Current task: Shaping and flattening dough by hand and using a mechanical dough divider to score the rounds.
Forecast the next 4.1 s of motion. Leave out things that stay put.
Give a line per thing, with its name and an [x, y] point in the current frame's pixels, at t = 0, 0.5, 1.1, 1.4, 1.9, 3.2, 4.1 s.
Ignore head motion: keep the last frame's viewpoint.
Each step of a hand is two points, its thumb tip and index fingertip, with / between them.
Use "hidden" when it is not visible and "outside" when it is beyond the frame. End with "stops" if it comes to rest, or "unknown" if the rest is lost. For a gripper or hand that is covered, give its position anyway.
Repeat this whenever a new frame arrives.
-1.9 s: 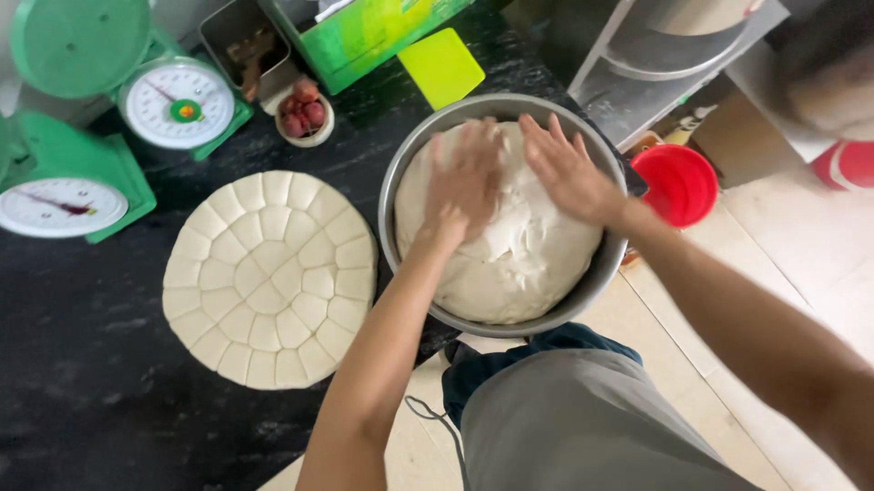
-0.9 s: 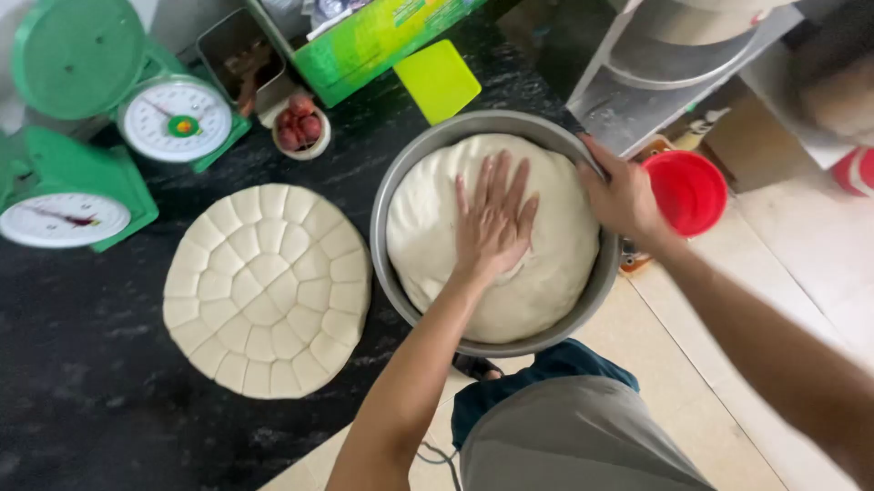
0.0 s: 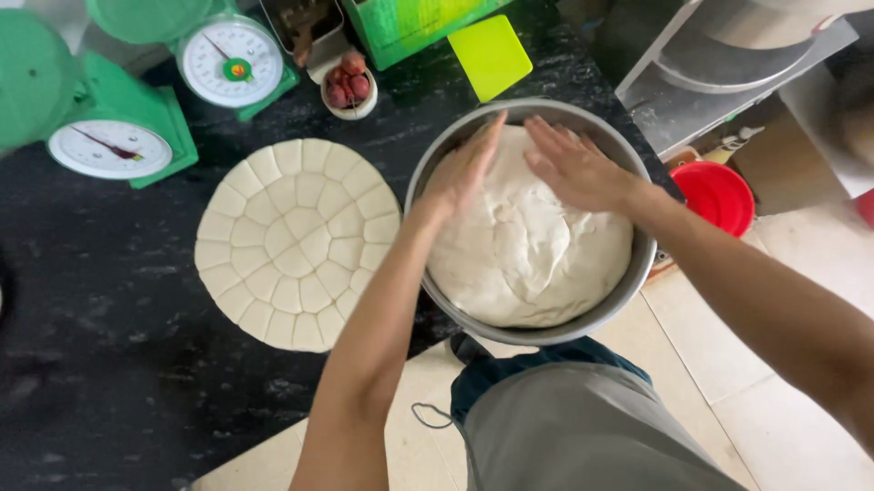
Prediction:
left hand: [509, 146]/[510, 122] [495, 193]/[487, 149] [505, 193]/[501, 149] [506, 202]/[503, 157] [534, 246]/[542, 204] [532, 198]/[531, 155] [514, 168]/[510, 143]
right hand: [529, 167]/[522, 131] [495, 200]/[480, 158] [526, 194]/[534, 138] [523, 230]/[532, 175] [603, 192]/[596, 160] [555, 197]/[550, 156] [510, 234]/[507, 189]

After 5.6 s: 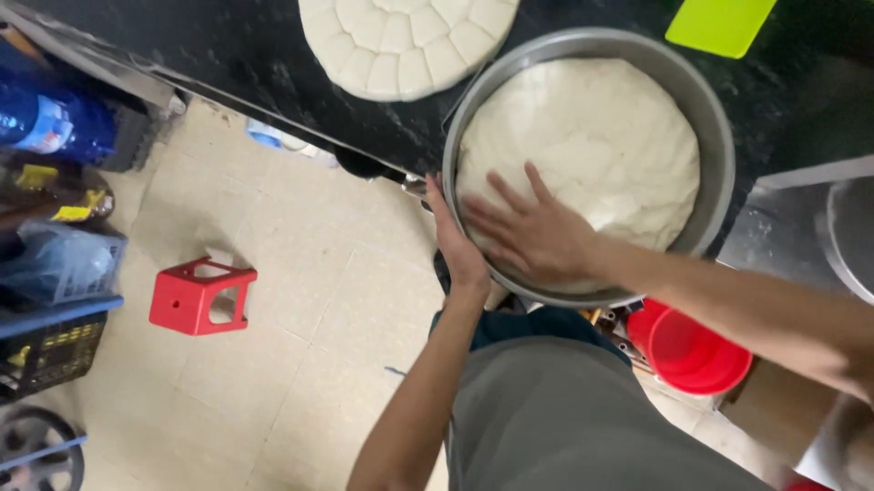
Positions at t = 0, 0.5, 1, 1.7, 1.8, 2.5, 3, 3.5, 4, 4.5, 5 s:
round metal pan: [587, 166] [593, 166] [635, 168] [633, 148] [629, 145] [619, 139] [619, 139] [636, 219] [856, 460] outside outside
round of dough: [578, 170] [582, 172] [618, 156] [621, 135] [622, 130] [616, 134] [613, 140] [632, 217] [864, 459] outside hidden
left hand: [438, 191]/[428, 169] [438, 174]/[435, 152] [517, 72]/[520, 59] [505, 45]/[525, 40] [528, 8]/outside [589, 115]/[573, 69] [543, 140]/[520, 70] [523, 265]/[524, 252] [740, 382]/[743, 362] [802, 349]/[782, 318] [793, 226]/[802, 191]
right hand: [488, 242]/[466, 200] [517, 226]/[504, 173] [523, 217]/[520, 165] [739, 192]/[750, 186] [717, 203]/[742, 207] [590, 99]/[615, 43] [746, 95]/[791, 54] [724, 299]/[751, 297] outside outside outside

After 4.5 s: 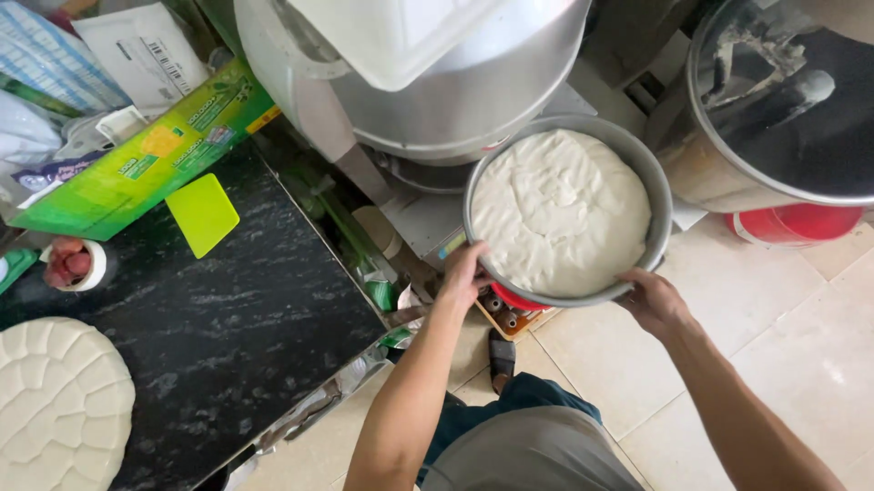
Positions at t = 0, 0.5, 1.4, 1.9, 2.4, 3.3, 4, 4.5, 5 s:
round metal pan: [567, 211] [475, 155] [450, 159] [450, 159] [450, 159] [450, 159] [450, 159] [450, 159] [478, 152]
left hand: [490, 249]/[478, 237] [347, 253]/[321, 240] [348, 270]/[319, 254] [351, 281]/[318, 260] [364, 326]/[344, 287] [394, 319]/[359, 264] [388, 338]/[354, 285] [478, 287]/[474, 259] [495, 240]/[493, 226]
right hand: [622, 271]/[621, 273] [548, 115]/[521, 144] [500, 223]/[501, 215] [478, 232]/[471, 227] [441, 303]/[430, 271] [448, 309]/[441, 266] [511, 240]/[529, 205] [536, 147]/[532, 156] [542, 130]/[528, 144]

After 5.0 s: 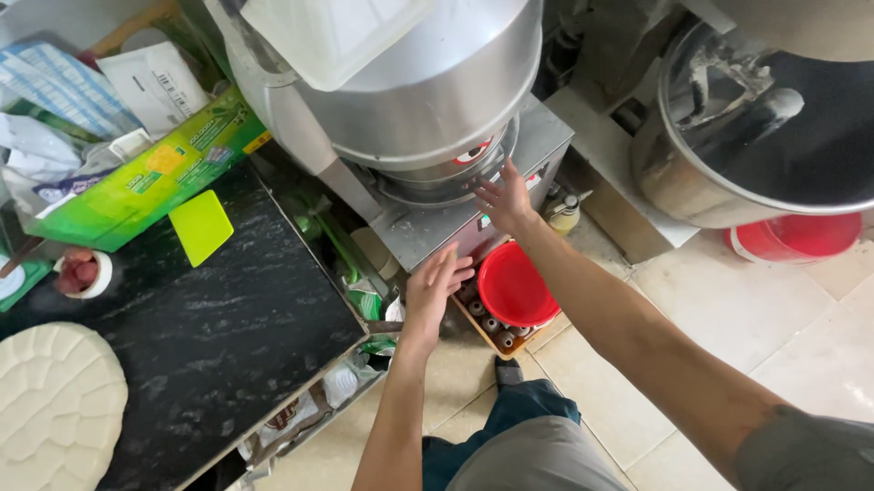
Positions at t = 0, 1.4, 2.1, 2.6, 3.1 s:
round metal pan: [448, 177] [533, 242] outside outside outside
round of dough: hidden [544, 250] [220, 414] outside hidden
left hand: [455, 255]/[458, 243] [430, 250]/[454, 255] outside outside outside
right hand: [511, 157]/[503, 170] [622, 305]/[627, 304] unknown

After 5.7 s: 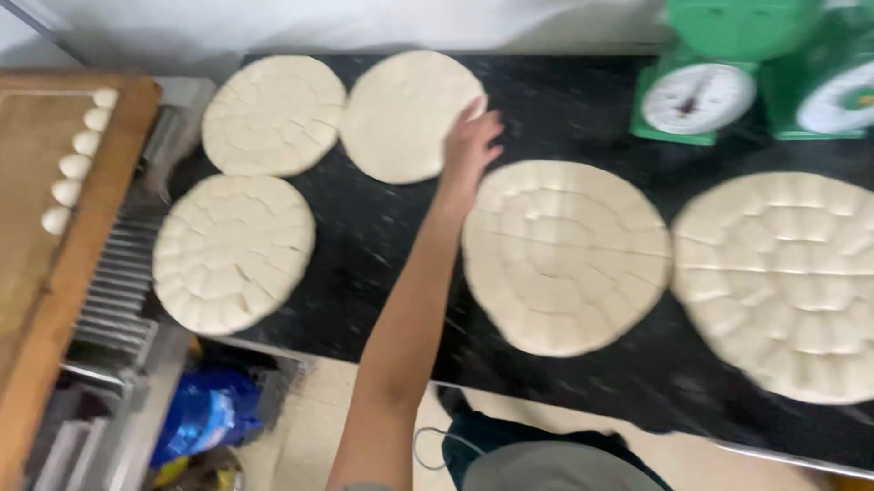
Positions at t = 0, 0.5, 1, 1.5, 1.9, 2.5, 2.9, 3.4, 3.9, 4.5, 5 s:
round of dough: [411, 116] [423, 126] [414, 129] [409, 128] [412, 142] [517, 234] outside outside outside outside outside
left hand: [493, 123]/[487, 100] [372, 87]/[361, 79] [373, 82]/[378, 78] [369, 113]/[377, 101] [361, 134]/[375, 120] [438, 233]/[489, 201] outside outside outside outside outside

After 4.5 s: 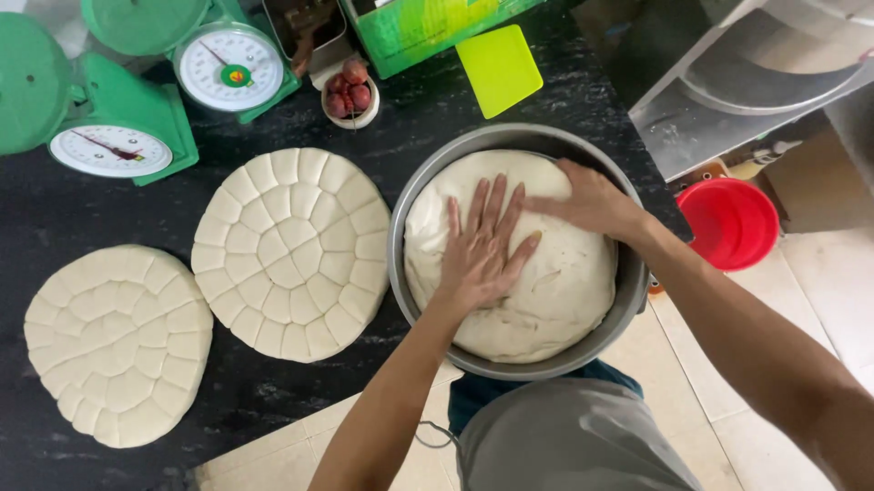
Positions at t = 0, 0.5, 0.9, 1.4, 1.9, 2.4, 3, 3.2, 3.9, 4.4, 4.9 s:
round metal pan: [519, 251] [519, 251] [519, 251] [519, 251] [493, 253] [499, 256] [511, 245] [511, 245] [511, 245] [510, 252] [523, 241]
left hand: [537, 238]/[520, 186] [498, 198]/[498, 162] [494, 212]/[468, 172] [465, 227]/[444, 185] [398, 255]/[373, 233] [398, 251]/[385, 217] [506, 251]/[504, 199] [521, 226]/[512, 177] [504, 218]/[501, 174] [554, 285]/[546, 236] [618, 266]/[598, 217]
right hand: [521, 212]/[538, 176] [514, 209]/[517, 168] [489, 200]/[479, 154] [464, 214]/[443, 172] [447, 269]/[419, 236] [444, 295]/[416, 258] [516, 222]/[516, 175] [518, 202]/[514, 157] [518, 207]/[513, 166] [584, 210]/[586, 165] [589, 158]/[593, 124]

